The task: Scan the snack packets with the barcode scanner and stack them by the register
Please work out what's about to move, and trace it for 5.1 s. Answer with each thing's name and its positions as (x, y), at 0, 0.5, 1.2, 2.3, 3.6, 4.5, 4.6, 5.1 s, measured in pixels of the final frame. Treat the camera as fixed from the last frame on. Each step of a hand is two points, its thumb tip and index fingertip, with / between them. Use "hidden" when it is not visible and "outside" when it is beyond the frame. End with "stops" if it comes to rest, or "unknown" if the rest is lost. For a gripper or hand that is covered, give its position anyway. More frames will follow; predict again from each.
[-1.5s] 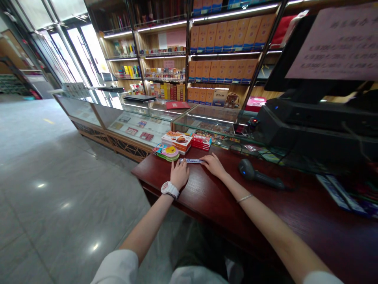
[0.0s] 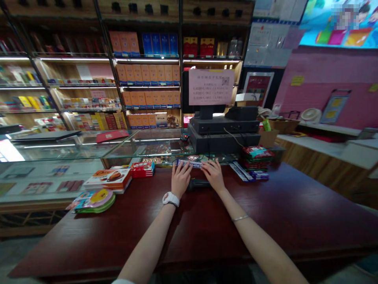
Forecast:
blue and white candy stick pack: (191, 163) (192, 168) (189, 169) (191, 170) (192, 171) (179, 166) (180, 165) (184, 168)
left hand: (189, 173)/(193, 164) (188, 173)/(191, 167) (185, 172)/(189, 168) (189, 174)/(191, 168) (190, 175)/(192, 172) (177, 170)/(178, 168) (177, 170)/(178, 168) (181, 171)/(182, 170)
right hand: (202, 167)/(200, 165) (200, 170)/(197, 166) (198, 171)/(194, 170) (197, 173)/(195, 169) (198, 173)/(196, 174) (195, 188)/(190, 176) (198, 186)/(191, 176) (204, 188)/(198, 177)

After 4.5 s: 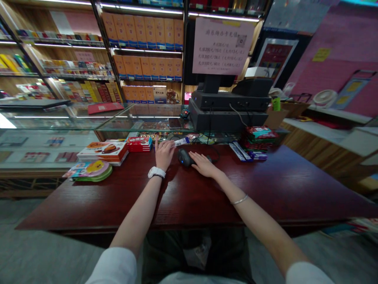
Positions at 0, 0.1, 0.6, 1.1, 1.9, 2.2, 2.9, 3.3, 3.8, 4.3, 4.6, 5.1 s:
blue and white candy stick pack: (178, 143) (179, 143) (182, 145) (180, 144) (176, 144) (177, 144) (178, 144) (178, 144) (179, 144) (190, 146) (195, 150) (194, 151)
black handheld barcode scanner: (189, 159) (191, 159) (196, 158) (199, 149) (199, 150) (199, 149) (197, 153) (194, 152) (194, 154) (208, 153) stops
left hand: (175, 147)/(176, 145) (175, 147)/(176, 145) (179, 149)/(180, 147) (177, 148)/(178, 145) (173, 148)/(174, 145) (173, 149)/(175, 145) (174, 148)/(175, 146) (174, 148)/(175, 145) (175, 148)/(176, 145) (186, 150)/(187, 148) (190, 153)/(192, 151) (187, 151)/(190, 150)
right hand: (192, 165)/(188, 154) (196, 164)/(189, 154) (202, 165)/(197, 155) (205, 158)/(201, 147) (204, 158)/(203, 149) (204, 158)/(203, 149) (202, 161)/(199, 148) (201, 158)/(194, 146) (198, 161)/(192, 148) (204, 152)/(204, 140) (202, 152)/(201, 146) (204, 150)/(201, 151)

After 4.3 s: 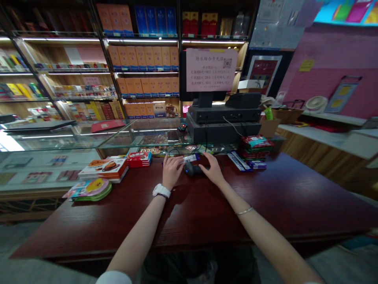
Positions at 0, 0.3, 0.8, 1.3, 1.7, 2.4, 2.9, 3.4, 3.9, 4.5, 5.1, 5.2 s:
blue and white candy stick pack: (187, 159) (192, 163) (191, 164) (191, 165) (206, 164) (234, 158) (237, 157) (236, 157) stops
left hand: (183, 163)/(184, 161) (187, 166)/(189, 164) (185, 165)/(187, 163) (186, 167)/(187, 163) (203, 168)/(203, 162) (232, 169)/(235, 161) (233, 169)/(234, 160) (234, 168)/(236, 163) (233, 169)/(239, 163) (234, 169)/(237, 162) (220, 166)/(224, 158) (211, 166)/(215, 159)
right hand: (201, 164)/(200, 153) (200, 165)/(198, 159) (201, 162)/(199, 163) (201, 162)/(199, 164) (217, 161)/(214, 162) (244, 170)/(241, 165) (240, 162)/(241, 159) (239, 163)/(239, 164) (239, 171)/(238, 162) (236, 172)/(237, 159) (233, 164)/(229, 153) (229, 165)/(223, 155)

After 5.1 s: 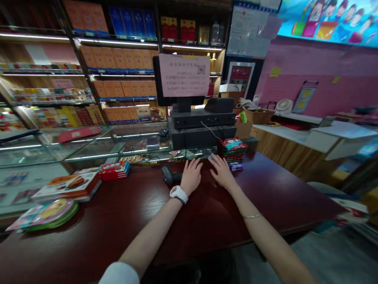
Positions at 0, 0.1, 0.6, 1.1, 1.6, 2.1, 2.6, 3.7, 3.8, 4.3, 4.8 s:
pink and blue rounded snack packet: (44, 214) (44, 214) (44, 214) (44, 214) (44, 214) (44, 214) (48, 217) (90, 202) (95, 197) (138, 171) (165, 161)
left hand: (198, 172)/(202, 164) (188, 174)/(193, 166) (138, 198)/(145, 184) (96, 218)/(98, 198) (52, 239)/(51, 218) (55, 227)/(43, 212) (50, 232)/(36, 214) (77, 218)/(78, 205) (82, 213)/(81, 200) (127, 183)/(126, 172) (155, 169)/(156, 160)
right hand: (212, 169)/(207, 159) (207, 171)/(201, 161) (168, 184)/(157, 177) (121, 198)/(105, 194) (81, 216)/(57, 214) (65, 222)/(56, 210) (66, 223)/(61, 209) (105, 203)/(103, 189) (110, 200)/(107, 185) (151, 180)/(150, 166) (175, 169)/(179, 155)

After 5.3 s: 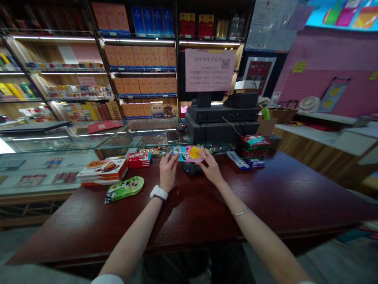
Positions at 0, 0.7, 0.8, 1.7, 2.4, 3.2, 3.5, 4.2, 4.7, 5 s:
pink and blue rounded snack packet: (188, 154) (190, 158) (189, 161) (194, 161) (189, 161) (189, 162) (189, 162) (179, 155) stops
left hand: (176, 161)/(178, 154) (178, 161)/(176, 152) (181, 162)/(175, 151) (186, 172)/(184, 158) (183, 171)/(181, 160) (182, 172)/(182, 157) (182, 172)/(184, 160) (176, 166)/(174, 155) stops
right hand: (198, 162)/(197, 152) (199, 161)/(197, 160) (197, 161)/(197, 160) (203, 158)/(202, 156) (198, 167)/(198, 150) (198, 168)/(196, 153) (198, 168)/(197, 152) (197, 172)/(196, 156) (203, 175)/(196, 164) (210, 178)/(200, 167)

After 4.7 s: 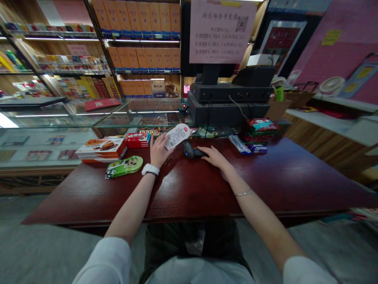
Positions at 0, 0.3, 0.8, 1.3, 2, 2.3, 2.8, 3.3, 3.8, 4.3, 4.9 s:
black handheld barcode scanner: (193, 151) (197, 156) (197, 153) (200, 148) (195, 151) (196, 151) (197, 144) (192, 147) (190, 150) (194, 153) (194, 153)
pink and blue rounded snack packet: (177, 136) (177, 137) (176, 136) (181, 140) (180, 140) (180, 140) (178, 138) (175, 135) (178, 136) (187, 141) (194, 146)
left hand: (173, 147)/(171, 136) (173, 147)/(171, 137) (173, 147)/(171, 136) (176, 150)/(175, 139) (176, 151)/(174, 139) (175, 150)/(175, 140) (174, 149)/(173, 138) (171, 146)/(169, 135) (174, 147)/(172, 137) (180, 151)/(180, 139) (184, 154)/(189, 145)
right hand: (202, 158)/(196, 147) (208, 160)/(200, 150) (203, 158)/(199, 147) (204, 155)/(203, 148) (202, 157)/(200, 151) (202, 157)/(200, 151) (201, 154)/(199, 141) (198, 155)/(195, 144) (197, 157)/(194, 147) (201, 151)/(206, 133) (201, 152)/(201, 136)

